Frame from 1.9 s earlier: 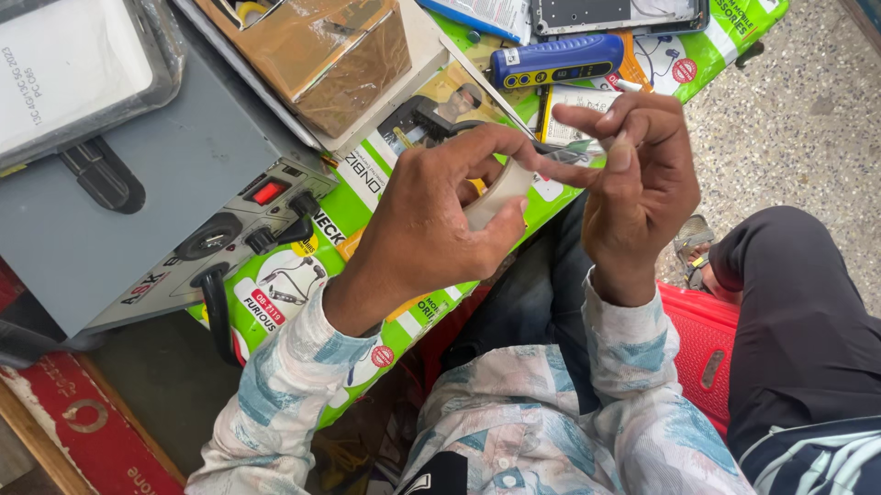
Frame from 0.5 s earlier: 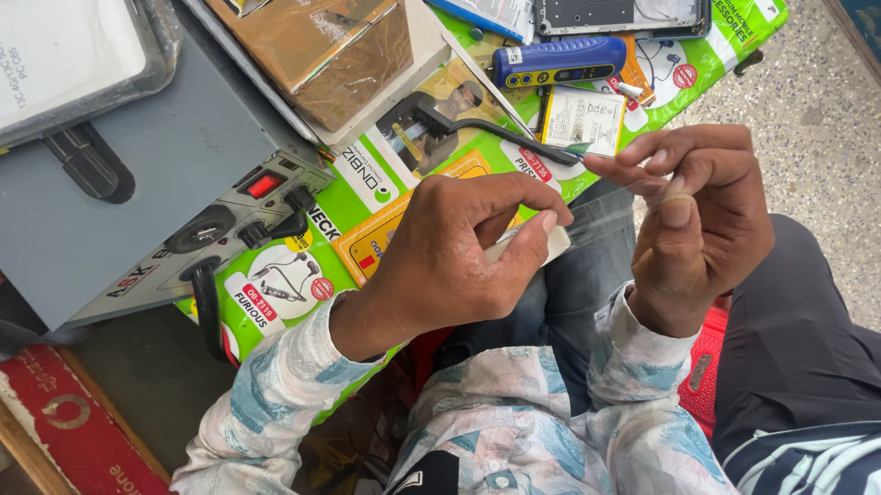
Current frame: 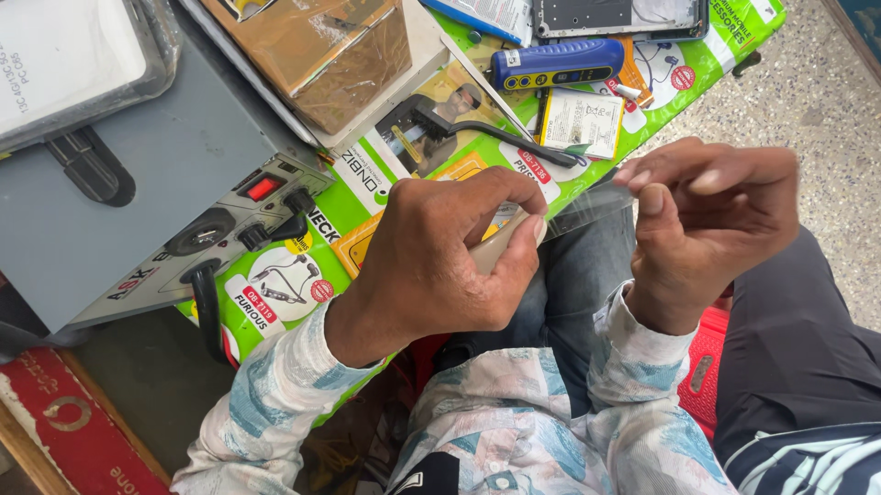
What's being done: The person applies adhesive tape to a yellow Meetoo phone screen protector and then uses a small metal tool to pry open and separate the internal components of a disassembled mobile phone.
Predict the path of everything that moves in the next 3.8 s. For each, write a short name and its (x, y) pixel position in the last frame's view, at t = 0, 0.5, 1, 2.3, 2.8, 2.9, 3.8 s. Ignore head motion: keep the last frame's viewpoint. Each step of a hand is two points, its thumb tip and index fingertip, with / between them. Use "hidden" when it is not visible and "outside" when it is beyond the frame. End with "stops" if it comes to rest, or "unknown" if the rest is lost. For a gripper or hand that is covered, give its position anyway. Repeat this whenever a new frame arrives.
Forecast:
roll of clear tape: (504, 241) (504, 233) (500, 234) (519, 444) (531, 431) (534, 431) (570, 377)
left hand: (533, 225)/(533, 211) (531, 245)/(537, 203) (535, 234)/(530, 210) (458, 484)/(461, 475) outside/(447, 494) outside/(447, 493) (527, 449)/(515, 421)
right hand: (649, 179)/(704, 184) (692, 156)/(805, 182) (698, 184)/(837, 186) (767, 447)/(821, 474) (751, 412)/(811, 445) (751, 410)/(811, 445) (735, 302)/(819, 347)

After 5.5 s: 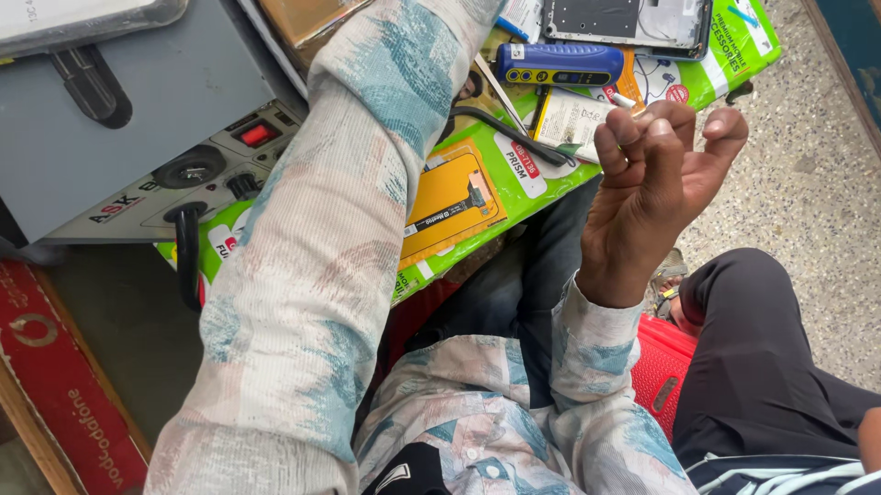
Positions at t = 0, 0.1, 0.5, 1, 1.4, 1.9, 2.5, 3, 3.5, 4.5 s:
strip of clear tape: (636, 124) (637, 125) (622, 130) (654, 204) (566, 206) (567, 199) (549, 192) (549, 212) (528, 235) (539, 203)
right hand: (663, 120)/(710, 121) (661, 121)/(707, 122) (644, 123)/(697, 122) (665, 190)/(719, 195) (599, 202)/(643, 201) (591, 195)/(639, 200) (583, 197)/(627, 201) (592, 205)/(585, 188) (528, 236)/(532, 226) (553, 189)/(545, 184)

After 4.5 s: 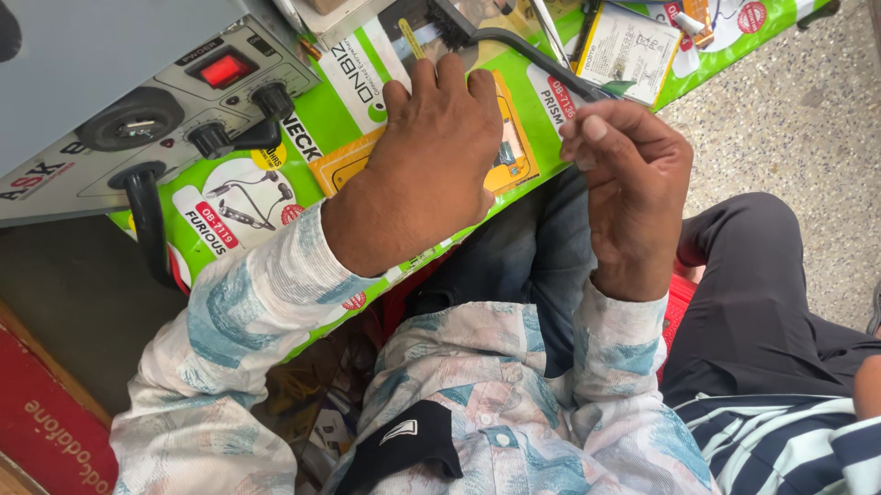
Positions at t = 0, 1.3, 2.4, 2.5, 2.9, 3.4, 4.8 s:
strip of clear tape: (575, 140) (556, 128) (602, 113) (594, 109) (598, 94) (613, 107) (667, 120)
yellow Meetoo phone screen: (434, 165) (451, 129) (482, 156) stops
left hand: (473, 190)/(467, 99) (498, 161)/(518, 49) (598, 114)/(568, 96) (606, 110)/(580, 91) (574, 66)/(560, 69) (583, 97)/(589, 81) outside/(549, 477)
right hand: (598, 123)/(586, 114) (576, 116)/(575, 106) (589, 131)/(585, 115) (588, 127)/(585, 111) (655, 118)/(628, 88) (648, 106)/(645, 99) (733, 103)/(699, 115)

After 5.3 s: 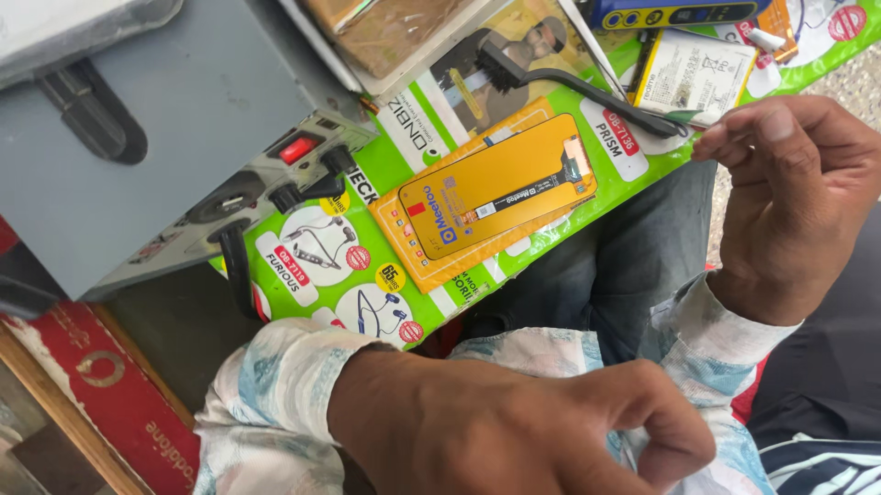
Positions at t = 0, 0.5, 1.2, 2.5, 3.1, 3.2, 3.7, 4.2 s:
strip of clear tape: (702, 146) (710, 163) (614, 162) (588, 116) (613, 101) (648, 135) hidden hidden
left hand: outside/(583, 484) (659, 468)/(633, 478) (603, 161)/(591, 167) (585, 117)/(578, 119) (620, 117)/(593, 67) (644, 136)/(611, 50) (605, 145)/(716, 152) (617, 139)/(721, 140)
right hand: (771, 128)/(747, 148) (776, 148)/(746, 158) (625, 170)/(635, 141) outside (873, 86)/outside (841, 97)/(872, 73) (630, 183)/(654, 147) (713, 115)/(708, 109)

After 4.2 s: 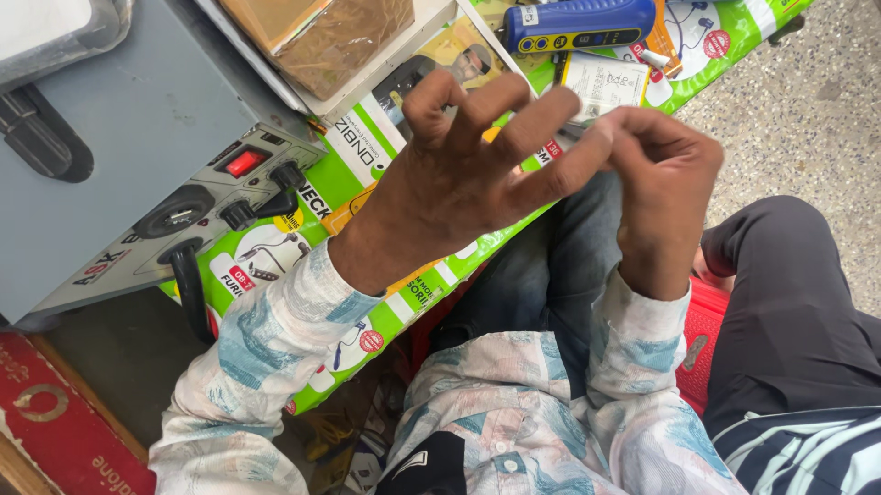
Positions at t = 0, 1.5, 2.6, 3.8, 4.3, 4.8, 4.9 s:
strip of clear tape: hidden (539, 122) (548, 194) (536, 200) stops
yellow Meetoo phone screen: (443, 206) (443, 206) (438, 180) stops
left hand: (523, 151)/(588, 140) (533, 127)/(533, 109) (490, 221)/(491, 120) (488, 220)/(497, 131) stops
right hand: (606, 130)/(602, 125) (552, 132)/(550, 122) (560, 177)/(554, 174) (549, 185)/(547, 180) stops

